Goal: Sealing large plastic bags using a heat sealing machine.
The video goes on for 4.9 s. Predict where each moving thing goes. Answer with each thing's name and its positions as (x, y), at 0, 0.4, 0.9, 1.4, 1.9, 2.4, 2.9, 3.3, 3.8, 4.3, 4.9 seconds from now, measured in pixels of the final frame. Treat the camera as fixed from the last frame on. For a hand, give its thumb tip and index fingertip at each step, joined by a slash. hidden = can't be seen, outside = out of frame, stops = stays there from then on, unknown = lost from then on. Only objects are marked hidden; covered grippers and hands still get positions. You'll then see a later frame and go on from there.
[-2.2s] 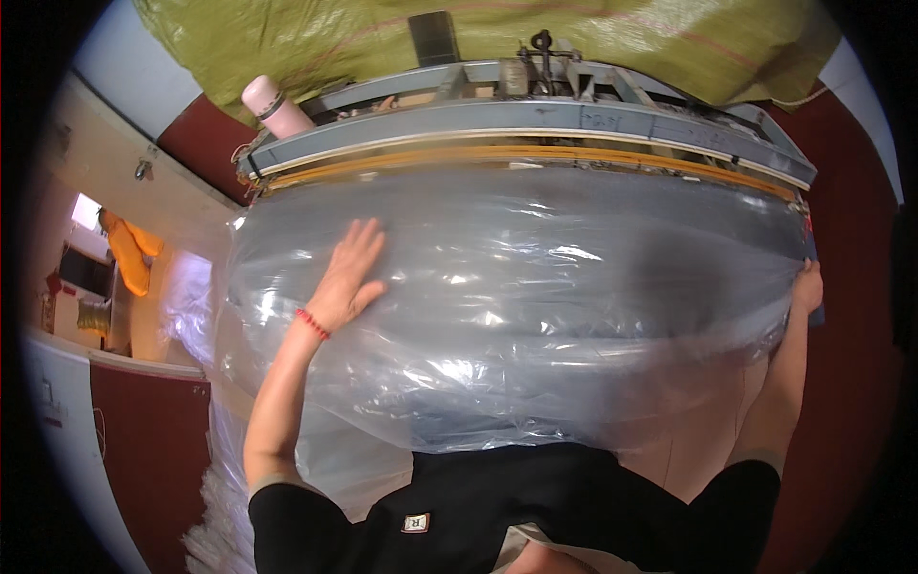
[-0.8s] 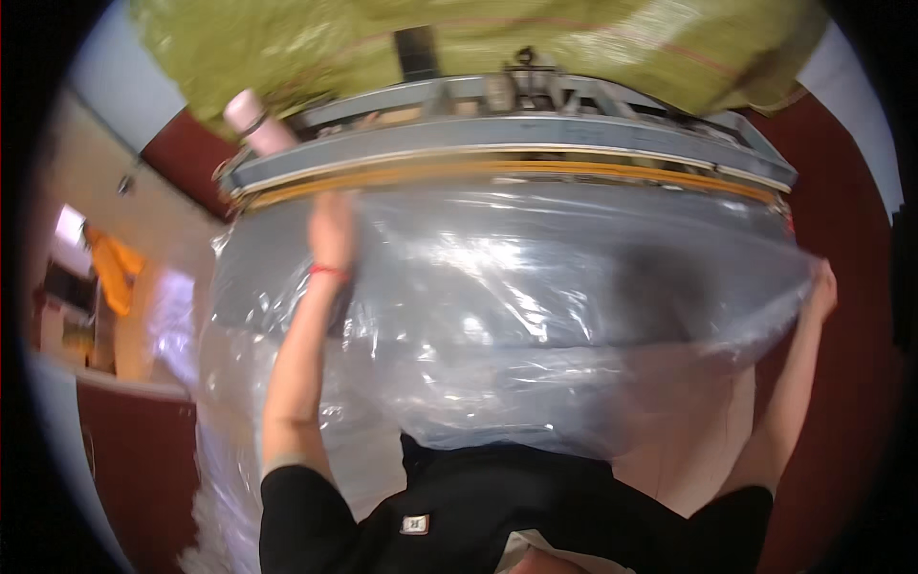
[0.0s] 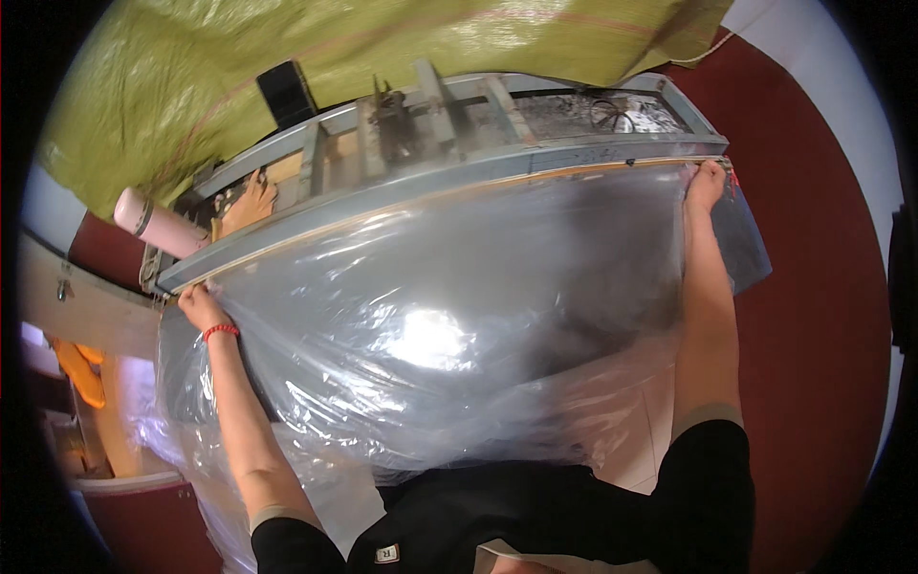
large clear plastic bag: (452, 323) (421, 344) (424, 372) (443, 377) (405, 400) (452, 343) (463, 349) (434, 369) (449, 354) (451, 341) (443, 332)
left hand: (199, 279)/(198, 285) (183, 313)/(177, 312) (230, 416)/(222, 402) (361, 484)/(359, 470) (167, 390)/(171, 390) (271, 414)/(256, 399) (288, 426)/(277, 416) (231, 330)/(237, 330) (251, 289)/(245, 287) (200, 289)/(205, 292) (188, 287)/(190, 289)
right hand: (701, 158)/(703, 162) (506, 142)/(516, 134) (648, 210)/(651, 213) (710, 221)/(714, 226) (709, 220)/(713, 224) (714, 222)/(718, 228) (714, 225)/(718, 229) (716, 227)/(719, 233) (720, 223)/(721, 230) (675, 163)/(675, 168) (684, 149)/(680, 156)

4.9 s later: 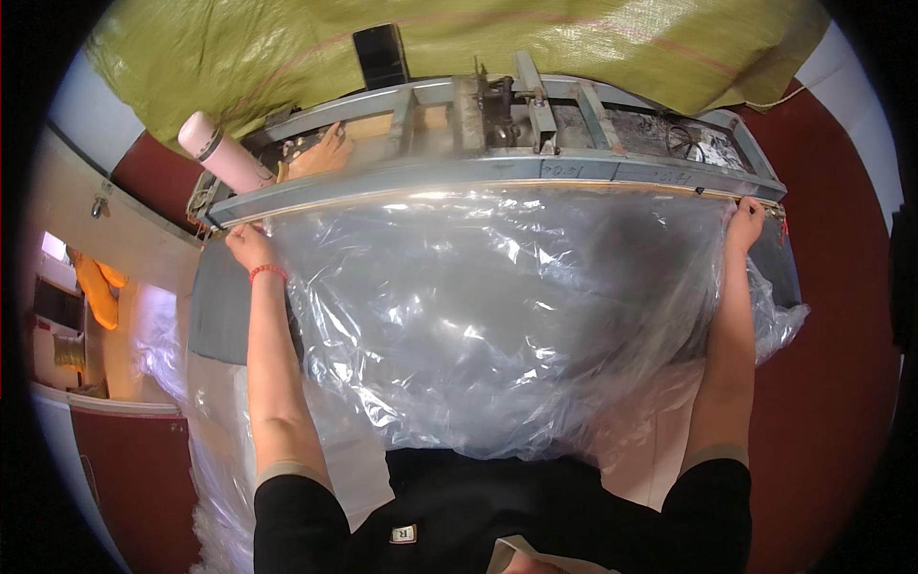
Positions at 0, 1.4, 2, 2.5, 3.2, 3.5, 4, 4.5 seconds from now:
large clear plastic bag: (502, 316) (450, 421) (401, 362) (488, 322) (543, 316) (549, 328) (554, 376) (483, 375)
left hand: (245, 222)/(246, 224) (388, 396)/(377, 380) (148, 322)/(137, 325) (219, 269)/(208, 266) (619, 513)/(642, 500) (641, 467)/(650, 455) (323, 463)/(359, 460) (200, 401)/(200, 379)
right hand: (748, 195)/(743, 200) (517, 263)/(499, 271) (795, 234)/(788, 231) (779, 271)/(780, 277) stops

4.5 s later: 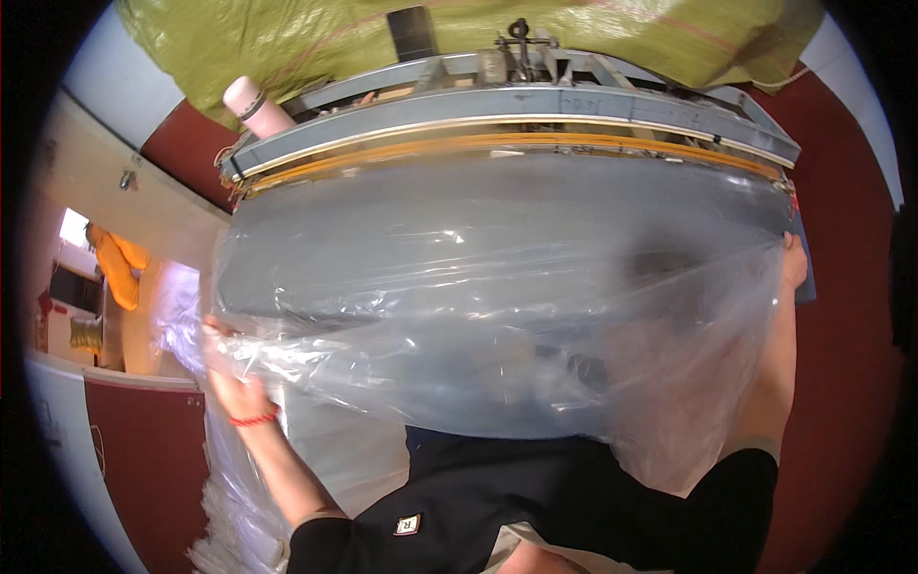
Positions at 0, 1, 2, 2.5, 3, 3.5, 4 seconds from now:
large clear plastic bag: (502, 309) (497, 297) (533, 254) (515, 258) (491, 270) (560, 293) (549, 294)
left hand: (214, 342)/(217, 321) (346, 251)/(339, 244) (291, 172)/(294, 180) (285, 182)/(283, 182) (232, 237)/(231, 240) (379, 277)/(364, 235) (360, 351)/(345, 317)
right hand: (788, 231)/(791, 241) (800, 233)/(797, 238) (750, 160)/(748, 169) (768, 167)/(772, 169) (521, 161)/(528, 159) (762, 229)/(765, 233) (766, 228)/(769, 232)

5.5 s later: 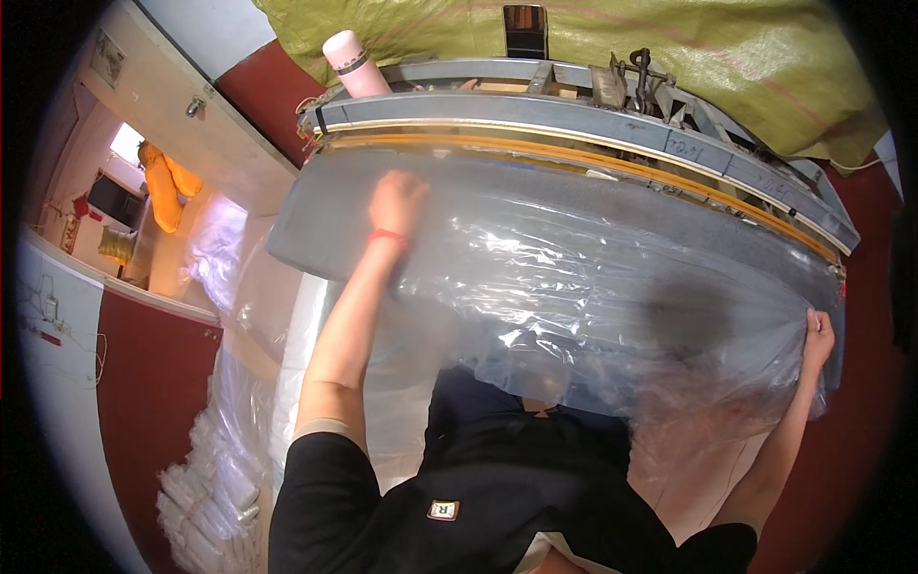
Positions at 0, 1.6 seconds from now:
large clear plastic bag: (588, 294) (634, 318)
left hand: (427, 186)/(416, 184) (378, 259)/(378, 259)
right hand: (815, 312)/(815, 318) (784, 432)/(787, 433)

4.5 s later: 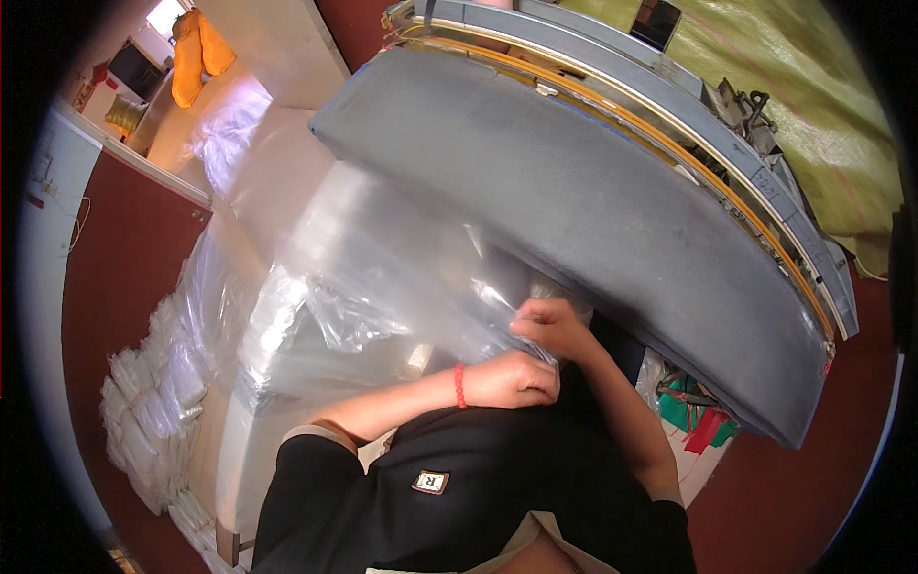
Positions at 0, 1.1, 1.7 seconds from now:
large clear plastic bag: (394, 287) (582, 346) (651, 270)
left hand: (549, 400)/(549, 396) (376, 218)/(392, 215) (430, 93)/(421, 79)
right hand: (518, 333)/(518, 322) (806, 465)/(797, 473) (805, 414)/(812, 394)

